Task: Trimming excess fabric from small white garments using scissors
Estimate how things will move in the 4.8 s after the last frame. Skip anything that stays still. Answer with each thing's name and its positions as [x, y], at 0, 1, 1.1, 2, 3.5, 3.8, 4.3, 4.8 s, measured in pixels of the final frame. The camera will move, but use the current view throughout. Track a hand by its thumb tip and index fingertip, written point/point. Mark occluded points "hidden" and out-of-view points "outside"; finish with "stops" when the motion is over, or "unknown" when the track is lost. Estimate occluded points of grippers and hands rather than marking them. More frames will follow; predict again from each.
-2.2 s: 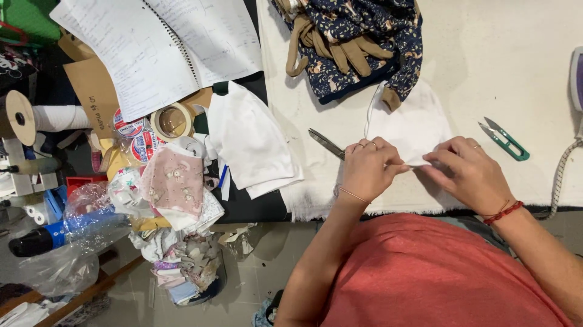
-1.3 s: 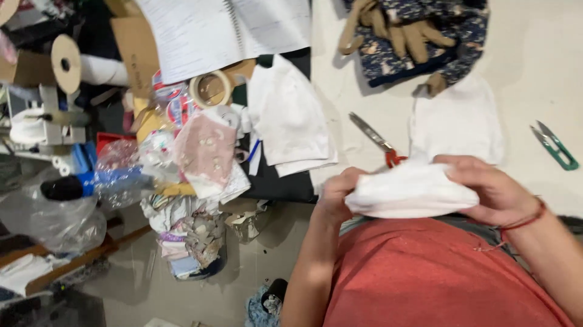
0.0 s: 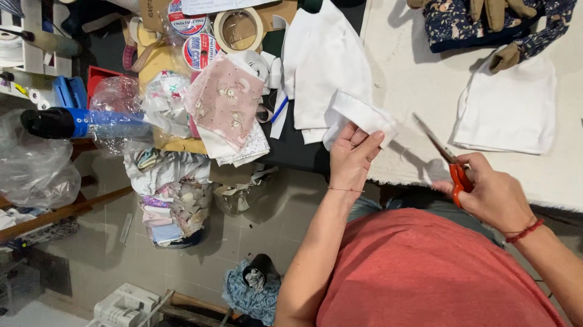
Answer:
large red-handled scissors: [450, 159] [428, 146] [430, 147] [424, 147] [417, 142] [418, 144] [412, 140] [409, 137]
left hand: [382, 134]/[372, 117] [393, 139]/[385, 125] [393, 139]/[386, 129] [397, 142]/[387, 126] [380, 131]/[368, 115] [376, 131]/[364, 113] [377, 129]/[365, 113] [378, 129]/[356, 108]
right hand: [438, 188]/[459, 165] [416, 184]/[435, 140] [418, 184]/[437, 141] [416, 184]/[429, 146] [406, 179]/[423, 138] [412, 173]/[431, 162] [403, 175]/[419, 149] [396, 175]/[414, 133]

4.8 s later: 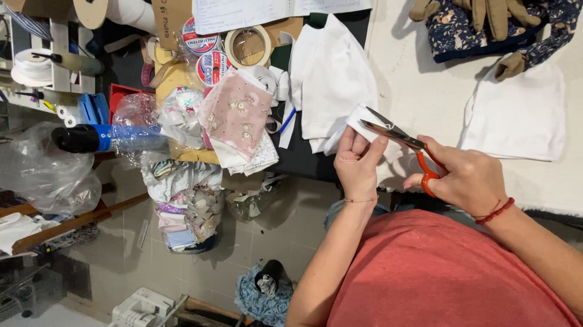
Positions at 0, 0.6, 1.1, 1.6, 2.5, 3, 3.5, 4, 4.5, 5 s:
small white fabric cap: [360, 124] [359, 125] [351, 120] [352, 118] [353, 119] [352, 119] [352, 121] [352, 126] [338, 164] [325, 175]
large red-handled scissors: [414, 144] [410, 141] [415, 144] [410, 138] [406, 134] [405, 136] [404, 140] [407, 142] [447, 155] [425, 141]
left hand: [383, 137]/[361, 117] [383, 140]/[358, 117] [379, 137]/[344, 109] [382, 138]/[343, 109] [376, 134]/[349, 112] [366, 130]/[354, 114] [369, 132]/[359, 118] [371, 136]/[360, 122] [318, 164]/[322, 157] [300, 173]/[303, 171]
right hand: [403, 181]/[419, 140] [399, 179]/[414, 137] [401, 178]/[416, 143] [400, 174]/[415, 140] [395, 171]/[413, 136] [390, 173]/[412, 131] [393, 171]/[407, 142] [398, 171]/[420, 158] [443, 192]/[465, 173] [412, 172]/[406, 153]

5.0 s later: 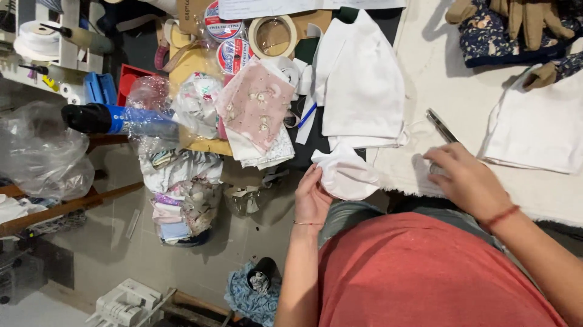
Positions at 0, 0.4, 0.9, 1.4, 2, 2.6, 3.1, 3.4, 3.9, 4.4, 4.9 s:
small white fabric cap: [346, 174] [341, 177] [279, 208] [213, 248] [324, 140] [369, 131] [363, 129] [366, 129] [370, 126] stops
large red-handled scissors: [455, 145] [435, 157] [435, 157] [447, 155] [457, 154] [467, 149] [437, 163] [438, 162] [444, 161] [438, 156] [442, 159]
left hand: [320, 170]/[324, 168] [315, 174]/[314, 176] [246, 218]/[253, 202] [187, 269]/[186, 250] [349, 170]/[330, 143] [381, 149]/[376, 145] [392, 148]/[374, 133] [398, 146]/[380, 133] [401, 145]/[383, 130] [398, 144]/[384, 130] [392, 140]/[373, 125]
right hand: [431, 176]/[427, 157] [404, 145]/[403, 144] [402, 171]/[391, 173] [237, 209]/[233, 206] [472, 186]/[486, 164] [477, 186]/[474, 161] [426, 200]/[451, 166] [427, 193]/[456, 174] [440, 189]/[448, 171] [424, 195]/[443, 157] [437, 190]/[447, 166]

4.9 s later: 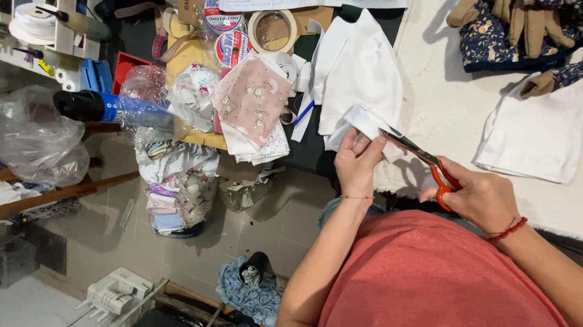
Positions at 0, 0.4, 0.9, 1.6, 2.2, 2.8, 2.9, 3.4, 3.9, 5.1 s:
large red-handled scissors: [430, 160] [426, 155] [421, 151] [420, 150] [427, 155] [431, 160] [427, 158] [427, 158] [424, 153] [421, 154]
left hand: [382, 138]/[365, 122] [384, 139]/[367, 122] [385, 140]/[368, 122] [388, 142]/[366, 125] [387, 145]/[354, 114] [395, 141]/[381, 127] [395, 143]/[383, 127] [386, 140]/[375, 125] [392, 141]/[380, 126] [382, 138]/[368, 119]
right hand: [426, 191]/[437, 167] [417, 192]/[431, 163] [409, 192]/[429, 158] [405, 192]/[423, 152] [415, 191]/[432, 152] [417, 199]/[434, 162] [413, 199]/[429, 156] [429, 190]/[426, 169] [410, 192]/[423, 158] [410, 189]/[422, 167]

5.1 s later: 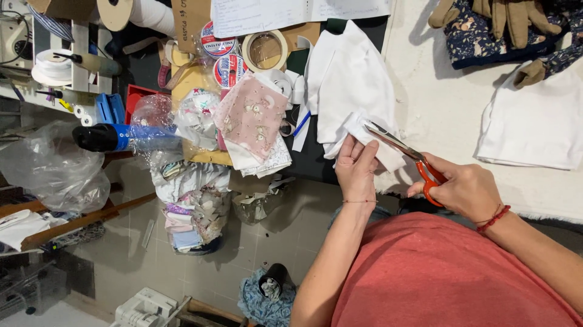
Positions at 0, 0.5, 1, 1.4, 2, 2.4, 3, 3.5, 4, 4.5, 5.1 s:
small white fabric cap: [363, 134] [364, 134] [364, 134] [364, 135] [367, 140] [363, 146] [324, 183] [194, 227] [190, 241] [165, 262] [190, 244]
large red-handled scissors: [414, 155] [409, 149] [413, 151] [410, 144] [465, 153] [466, 158] [460, 178] stops
left hand: [375, 143]/[361, 125] [377, 142]/[366, 128] [376, 141]/[362, 125] [383, 142]/[370, 128] [366, 154]/[356, 124] [333, 147]/[344, 134] [282, 188]/[296, 172] [171, 254]/[184, 220] [182, 261]/[188, 235] [165, 280]/[172, 252] [177, 273]/[180, 247]
right hand: [409, 190]/[419, 167] [401, 187]/[418, 160] [407, 190]/[419, 152] [401, 178]/[419, 152] [451, 193]/[478, 174] [476, 194]/[481, 178] [397, 138]/[394, 138] [237, 213]/[231, 204] [194, 245]/[196, 245] [163, 276]/[150, 264] [189, 227]/[189, 224]

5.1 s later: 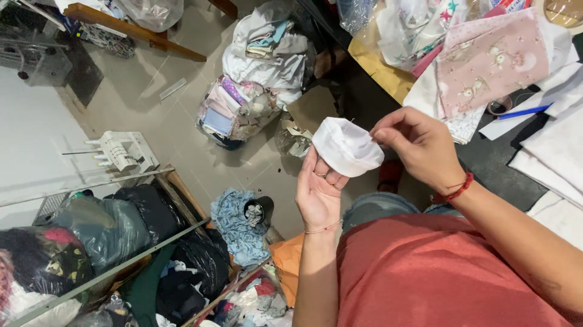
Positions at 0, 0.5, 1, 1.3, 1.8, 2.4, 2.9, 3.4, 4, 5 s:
small white fabric cap: [347, 147] [345, 154] [300, 162] [298, 164] [298, 168] [324, 159] [458, 161] outside outside outside
left hand: [307, 164]/[317, 139] [297, 167]/[312, 145] [258, 181]/[269, 159] [251, 185]/[264, 162] [264, 181]/[278, 158] [291, 168]/[303, 153] [446, 178]/[431, 169] outside outside outside
right hand: [375, 130]/[375, 127] [367, 115]/[364, 116] [343, 123]/[340, 107] [323, 138]/[321, 132] [294, 163]/[284, 144] [379, 107]/[376, 106] outside outside outside outside

